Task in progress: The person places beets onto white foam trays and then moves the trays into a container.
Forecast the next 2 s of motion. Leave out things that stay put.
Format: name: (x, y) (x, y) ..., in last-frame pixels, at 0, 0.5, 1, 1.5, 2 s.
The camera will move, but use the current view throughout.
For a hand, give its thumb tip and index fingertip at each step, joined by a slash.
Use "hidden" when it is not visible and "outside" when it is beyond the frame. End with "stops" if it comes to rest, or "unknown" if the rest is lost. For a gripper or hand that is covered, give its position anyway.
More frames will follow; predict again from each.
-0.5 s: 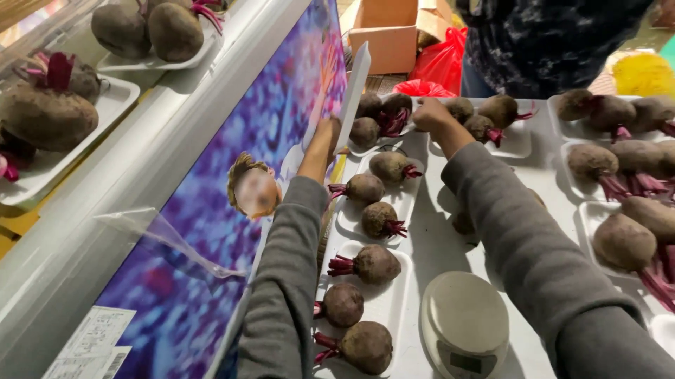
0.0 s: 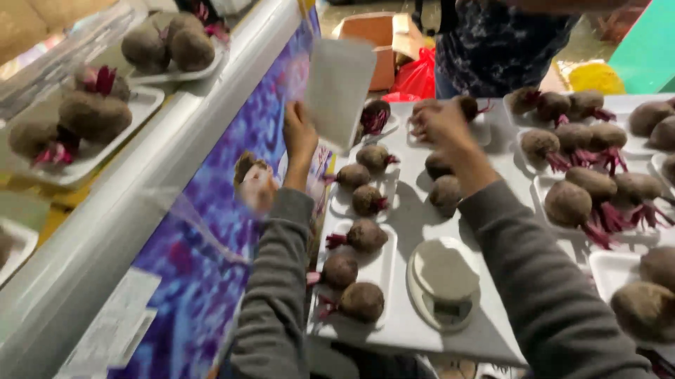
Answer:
empty white foam tray: (340, 93) (469, 231) (441, 254) (464, 264) (458, 264)
left hand: (302, 104)/(303, 104) (411, 227)/(408, 222) (430, 218)/(429, 215) (475, 309)/(483, 294) (470, 330)/(475, 304)
right hand: (420, 112)/(412, 111) (513, 277)/(503, 275) (517, 317)/(519, 292) (551, 340)/(552, 322) outside

